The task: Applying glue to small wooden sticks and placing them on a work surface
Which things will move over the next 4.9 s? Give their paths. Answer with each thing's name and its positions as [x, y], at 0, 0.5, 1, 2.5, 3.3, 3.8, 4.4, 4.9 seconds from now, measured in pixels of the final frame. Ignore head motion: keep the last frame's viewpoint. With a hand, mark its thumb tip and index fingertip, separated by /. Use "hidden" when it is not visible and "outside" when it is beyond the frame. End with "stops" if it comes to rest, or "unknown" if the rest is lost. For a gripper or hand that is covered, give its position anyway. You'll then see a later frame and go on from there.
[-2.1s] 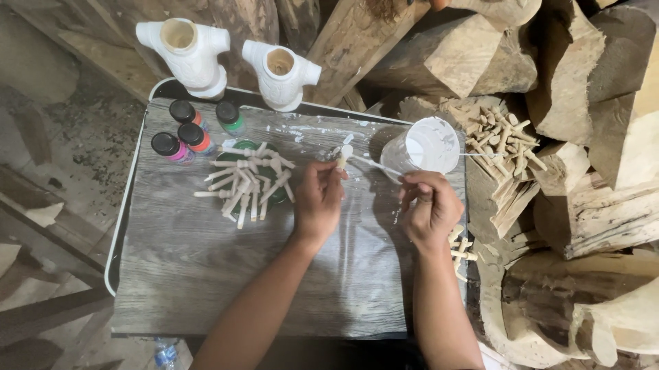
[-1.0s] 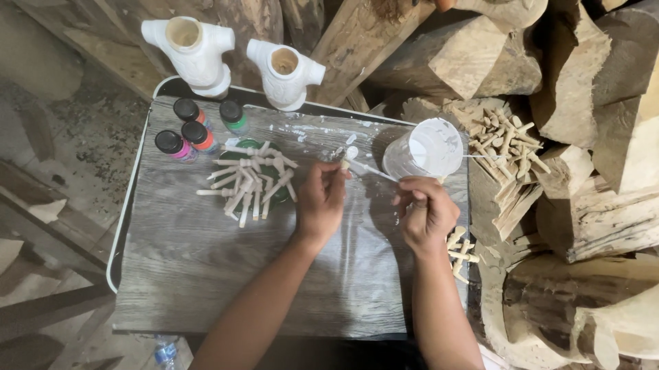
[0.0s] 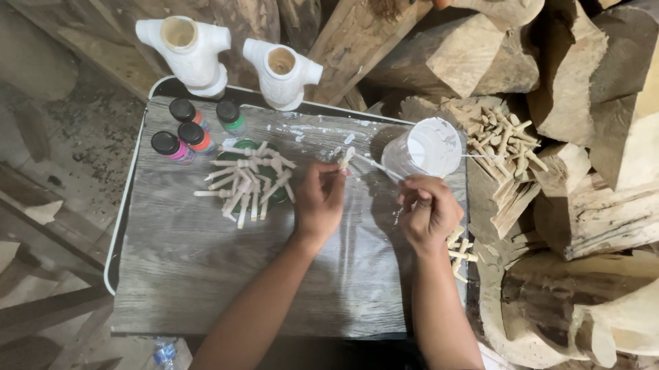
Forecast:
right hand: [423, 191]/[405, 185] [413, 196]/[396, 192] [431, 192]/[410, 186] [428, 191]/[410, 187] [438, 192]/[417, 187] [430, 191]/[410, 186] [430, 194]/[409, 189] [456, 198]/[433, 192]

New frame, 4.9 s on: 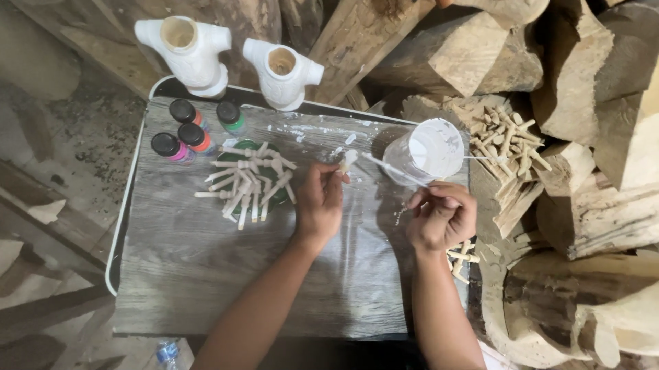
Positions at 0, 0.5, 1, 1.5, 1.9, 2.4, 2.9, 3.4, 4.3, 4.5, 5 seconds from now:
thin white brush: [396, 172] [449, 158] [439, 157] [462, 158] [461, 157] [454, 148] [471, 159] [387, 170] [381, 176] [387, 169] [382, 178]
right hand: [457, 199]/[434, 193] [494, 184]/[475, 176] [469, 156]/[454, 154] [527, 189]/[503, 178] [523, 185]/[501, 176] [510, 177]/[491, 169] [532, 193]/[513, 180] [445, 189]/[423, 183] [427, 194]/[408, 190] [436, 190]/[415, 184] [426, 195]/[407, 192]

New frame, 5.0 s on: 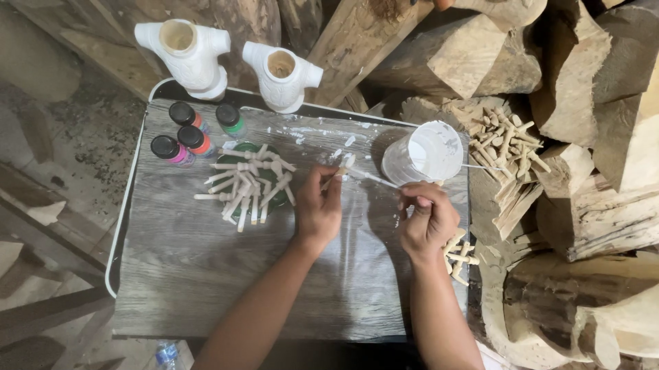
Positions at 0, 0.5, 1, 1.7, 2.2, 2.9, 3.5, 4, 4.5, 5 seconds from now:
thin white brush: [381, 181] [381, 181] [380, 180] [381, 183] [387, 173] [392, 171] stops
right hand: [425, 197]/[406, 194] [431, 197]/[410, 194] [428, 198]/[406, 193] [430, 200]/[408, 196] [443, 194]/[421, 188] [449, 189]/[426, 185] [446, 182]/[425, 179] [459, 189]/[436, 183] [446, 191]/[423, 188] [458, 192]/[434, 185]

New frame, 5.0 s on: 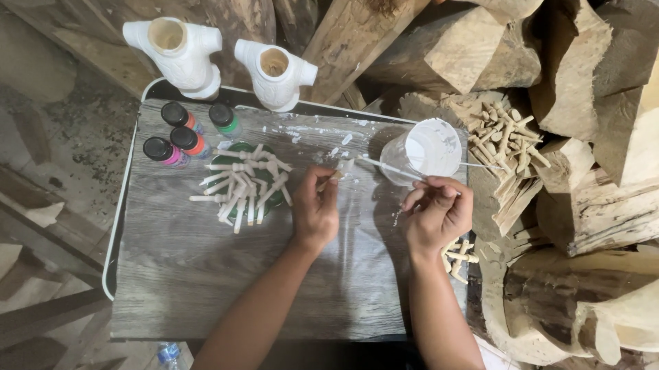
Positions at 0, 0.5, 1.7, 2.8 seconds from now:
right hand: [456, 191]/[432, 184] [450, 186]/[426, 181] [441, 198]/[419, 193] [450, 200]/[426, 193]

